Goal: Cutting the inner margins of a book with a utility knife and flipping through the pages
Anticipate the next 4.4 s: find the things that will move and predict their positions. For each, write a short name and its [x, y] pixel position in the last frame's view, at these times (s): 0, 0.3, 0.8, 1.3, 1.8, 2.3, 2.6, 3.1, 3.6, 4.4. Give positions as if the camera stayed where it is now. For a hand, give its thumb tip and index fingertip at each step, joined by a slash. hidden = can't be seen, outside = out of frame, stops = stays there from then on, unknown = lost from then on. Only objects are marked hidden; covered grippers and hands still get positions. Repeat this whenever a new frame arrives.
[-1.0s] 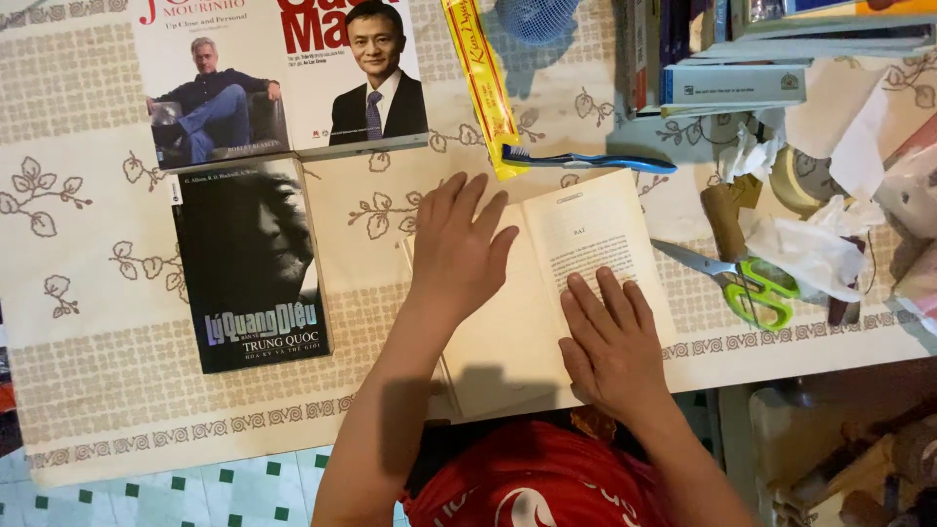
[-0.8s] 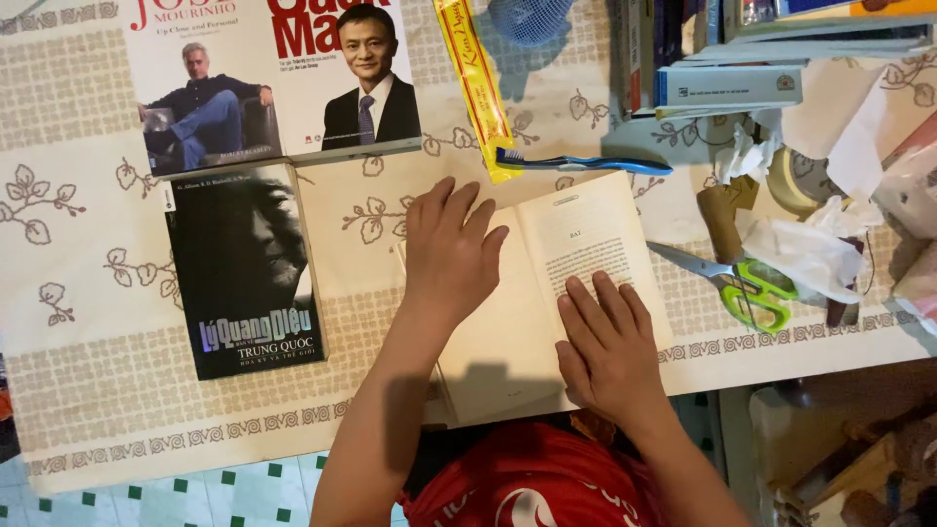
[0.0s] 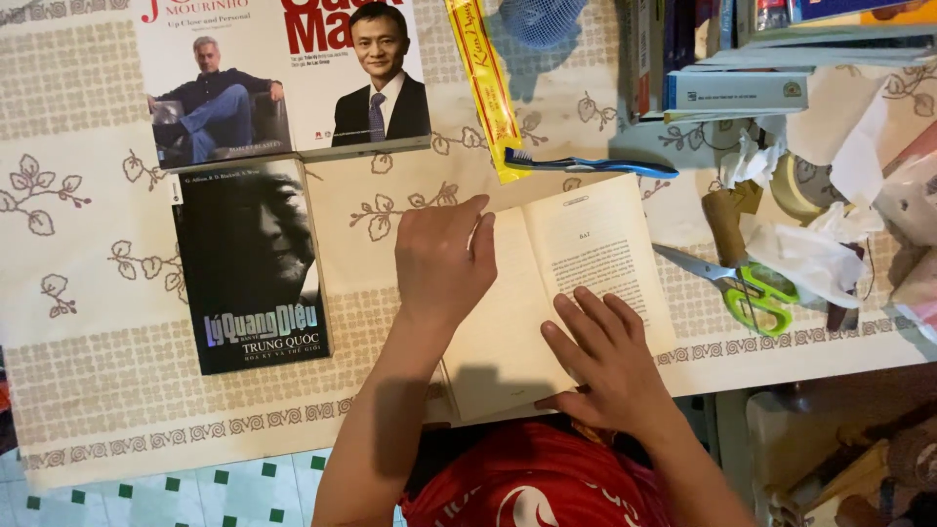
left hand: [483, 216]/[486, 203] [486, 219]/[490, 204] [428, 196]/[454, 189] [413, 209]/[478, 196] [498, 225]/[494, 199] [552, 268]/[559, 229] [565, 291]/[564, 230] [577, 283]/[537, 200] [545, 269]/[529, 200] [562, 260]/[533, 201]
right hand: [543, 401]/[544, 326] [546, 403]/[544, 328] [577, 394]/[569, 343] [583, 413]/[572, 351] [594, 379]/[597, 341] [637, 379]/[716, 389] [605, 390]/[612, 371] [565, 391]/[555, 360] [574, 369]/[573, 354] [587, 368]/[584, 341]

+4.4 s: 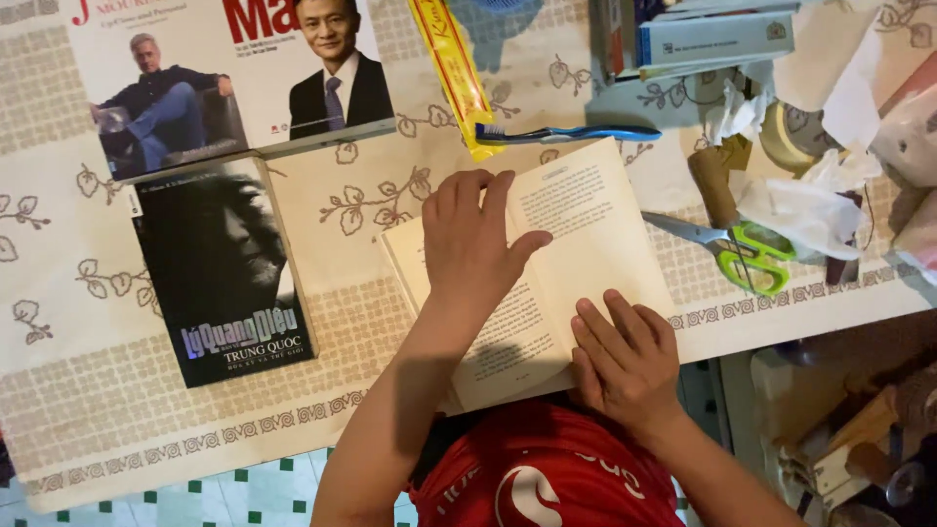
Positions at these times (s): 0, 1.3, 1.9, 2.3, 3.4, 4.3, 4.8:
left hand: [543, 237]/[506, 177] [464, 204]/[473, 197] [450, 206]/[450, 186] [446, 205]/[441, 180] [458, 213]/[480, 180] [518, 262]/[500, 170] [506, 255]/[502, 172]
right hand: [576, 347]/[570, 320] [586, 341]/[580, 315] [586, 341]/[579, 318] [588, 341]/[581, 319] [593, 341]/[589, 313] [565, 354]/[560, 311] [545, 348]/[546, 300]

